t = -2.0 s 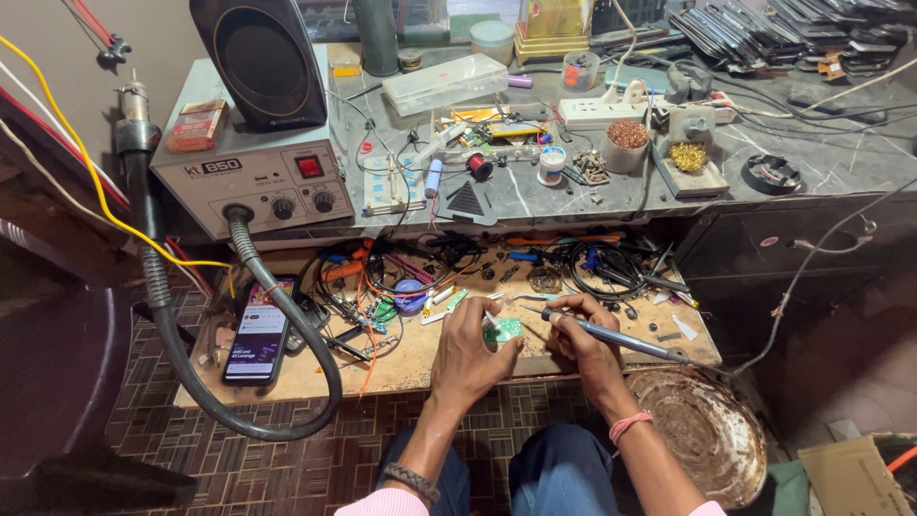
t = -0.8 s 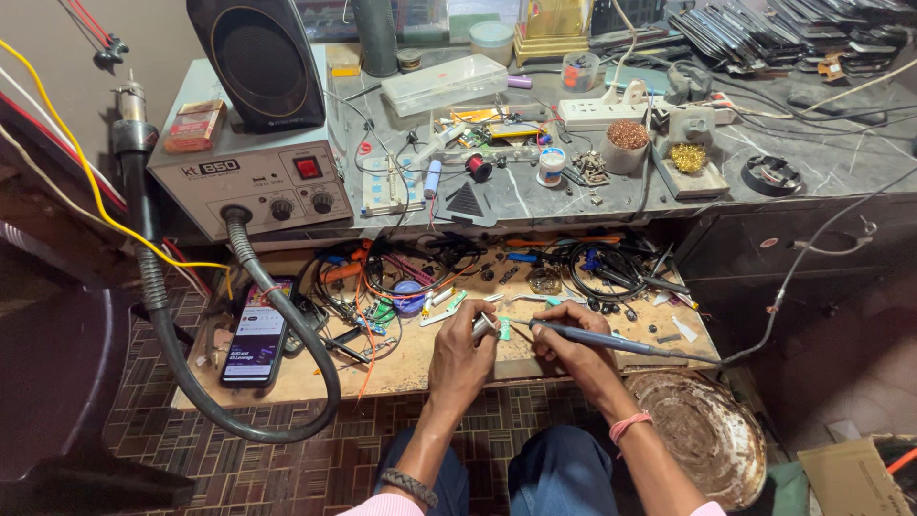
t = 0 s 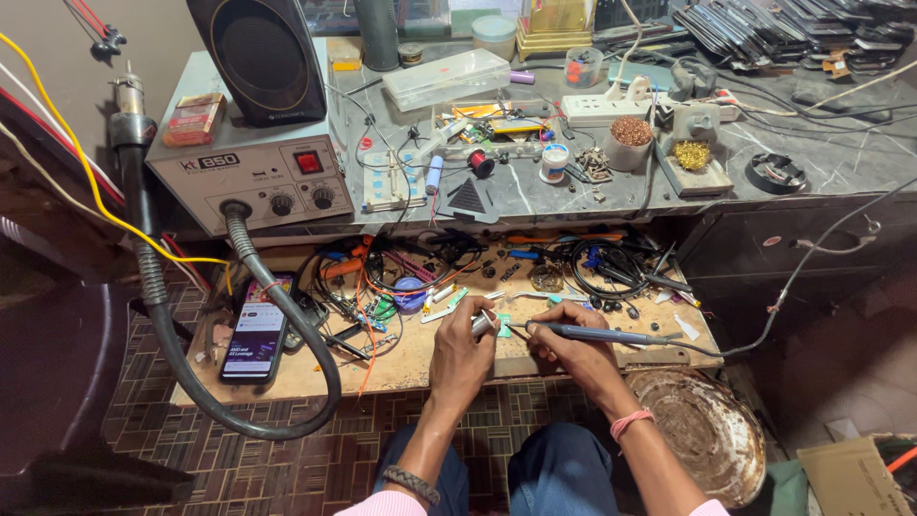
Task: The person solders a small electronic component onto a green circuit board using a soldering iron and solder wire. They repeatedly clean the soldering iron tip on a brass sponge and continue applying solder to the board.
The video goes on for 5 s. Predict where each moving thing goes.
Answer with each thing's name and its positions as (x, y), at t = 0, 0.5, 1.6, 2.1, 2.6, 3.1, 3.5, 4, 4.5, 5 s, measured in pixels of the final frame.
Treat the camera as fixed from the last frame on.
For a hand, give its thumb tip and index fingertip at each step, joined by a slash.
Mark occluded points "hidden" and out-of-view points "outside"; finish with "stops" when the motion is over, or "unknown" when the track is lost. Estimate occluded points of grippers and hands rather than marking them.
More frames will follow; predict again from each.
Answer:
right hand: (532, 327)/(535, 326) (532, 323)/(534, 326) (531, 325)/(533, 328) (529, 324)/(532, 329) (534, 319)/(535, 323) (540, 310)/(533, 312) (543, 310)/(534, 310) (542, 309)/(535, 311) (546, 313)/(536, 308) (535, 326)/(538, 325)

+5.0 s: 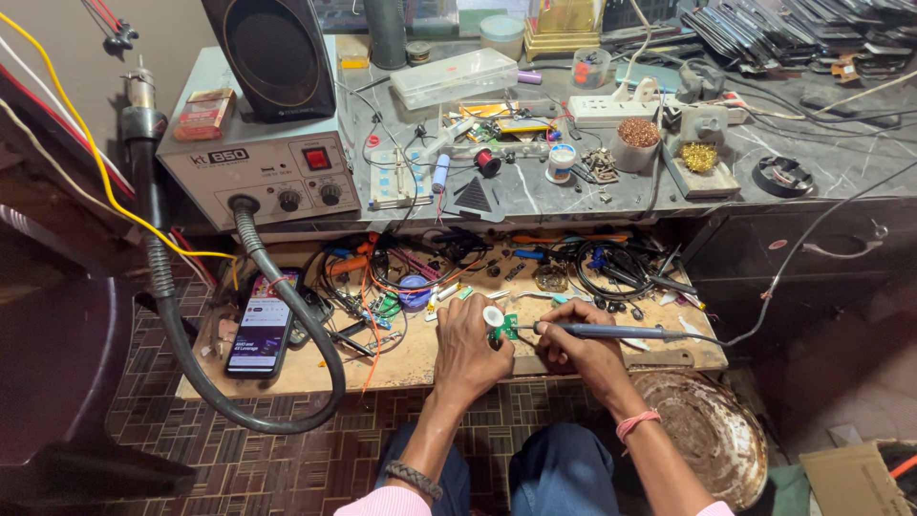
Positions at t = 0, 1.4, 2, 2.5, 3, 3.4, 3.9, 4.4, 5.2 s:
blue-gray soldering iron: (599, 331) (601, 325) (600, 323) (608, 324) (605, 317) (600, 338) (603, 335) (620, 373) (592, 399)
small solder wire spool: (493, 318) (494, 322) (494, 322) (494, 321) (493, 318) (494, 319) (492, 318) (509, 329) (505, 323)
flat rusty metal file: (552, 365) (552, 365) (552, 365) (552, 365) (552, 365) (552, 365) (552, 365) (566, 362) (576, 335)
left hand: (502, 338)/(494, 315) (502, 339)/(494, 317) (502, 340)/(494, 317) (502, 338)/(492, 316) (506, 332)/(491, 314) (507, 333)/(491, 313) (506, 331)/(489, 313) (544, 375)/(510, 294) (532, 359)/(506, 317)
right hand: (540, 326)/(543, 325) (545, 320)/(549, 327) (545, 317)/(550, 326) (558, 305)/(554, 303) (555, 308)/(553, 310) (549, 316)/(547, 313) (551, 317)/(549, 314) (577, 340)/(578, 323) (560, 373)/(566, 359)

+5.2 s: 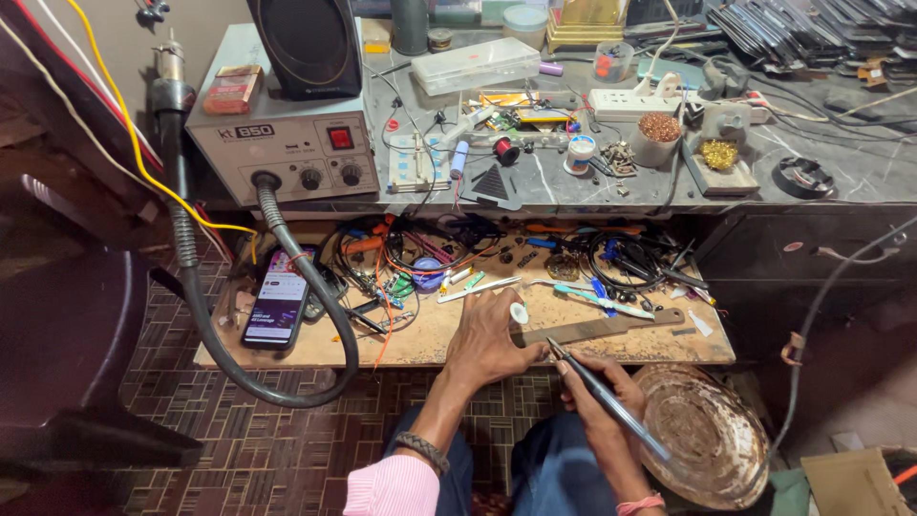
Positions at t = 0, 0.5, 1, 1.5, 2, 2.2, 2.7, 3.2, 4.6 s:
blue-gray soldering iron: (602, 393) (626, 383) (622, 373) (624, 382) (596, 387) (634, 378) (638, 359) (658, 352) (602, 324)
small solder wire spool: (519, 314) (519, 316) (496, 314) (498, 318) (499, 324) (497, 330) (496, 331) (497, 331) (499, 344)
left hand: (544, 350)/(520, 307) (546, 350)/(520, 310) (536, 341)/(498, 311) (536, 341)/(497, 317) (535, 342)/(512, 320) (537, 343)/(516, 324) (538, 344)/(516, 324) (538, 344)/(517, 324) (537, 355)/(518, 335)
right hand: (571, 366)/(578, 353) (578, 359)/(582, 348) (568, 348)/(572, 335) (581, 348)/(582, 337) (564, 358)/(570, 343) (588, 349)/(592, 334) (584, 329)/(584, 334) (595, 318)/(597, 322) (558, 303)/(561, 290)

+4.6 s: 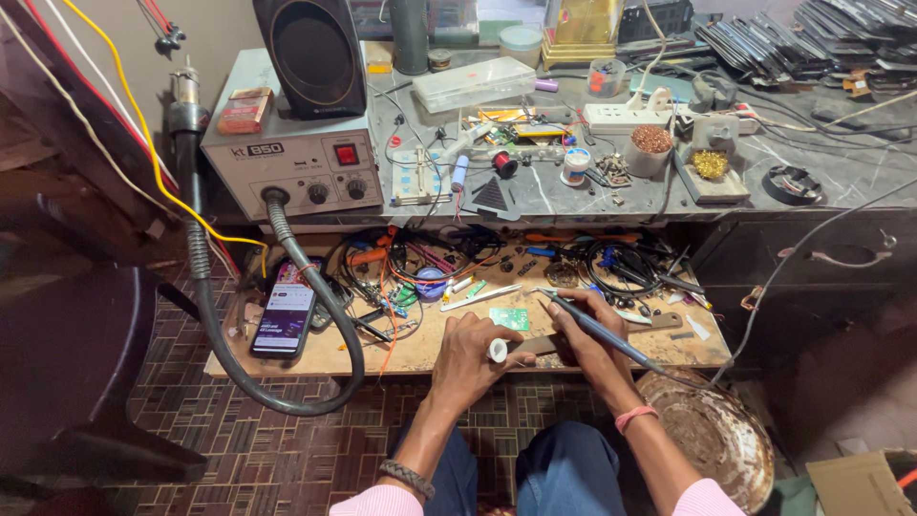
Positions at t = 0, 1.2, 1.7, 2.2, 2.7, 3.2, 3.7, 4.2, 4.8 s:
small solder wire spool: (497, 351) (484, 342) (472, 308) (471, 299) (473, 301) (473, 302) (478, 306) (485, 312) (488, 309)
flat rusty metal file: (587, 334) (556, 351) stops
left hand: (534, 361)/(516, 342) (493, 347)/(483, 329) (493, 307)/(475, 306) (490, 295)/(472, 293) (492, 295)/(482, 293) (489, 299)/(477, 291) (495, 306)/(489, 299) (496, 313)/(499, 299) (503, 309)/(492, 306)

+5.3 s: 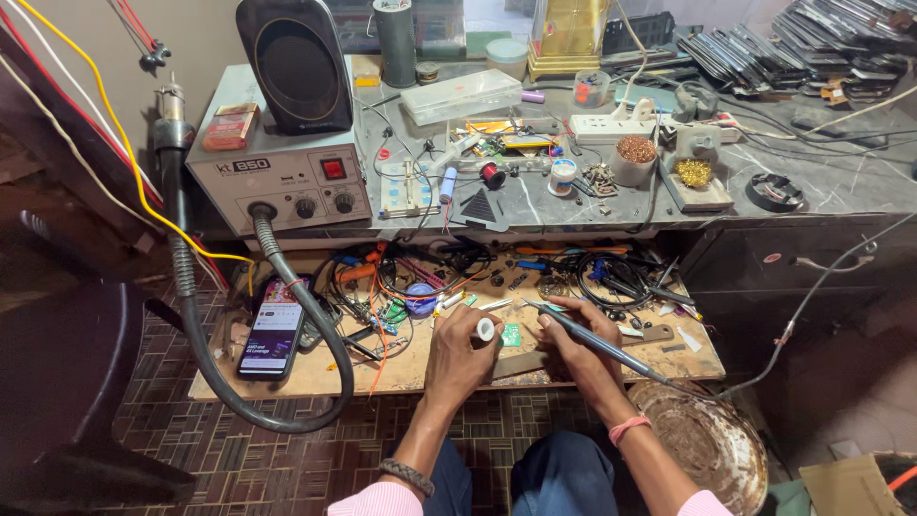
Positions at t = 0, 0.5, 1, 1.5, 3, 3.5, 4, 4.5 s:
right hand: (546, 320)/(549, 304) (540, 326)/(543, 317) (538, 331)/(542, 327) (536, 332)/(542, 325) (532, 333)/(537, 332) stops

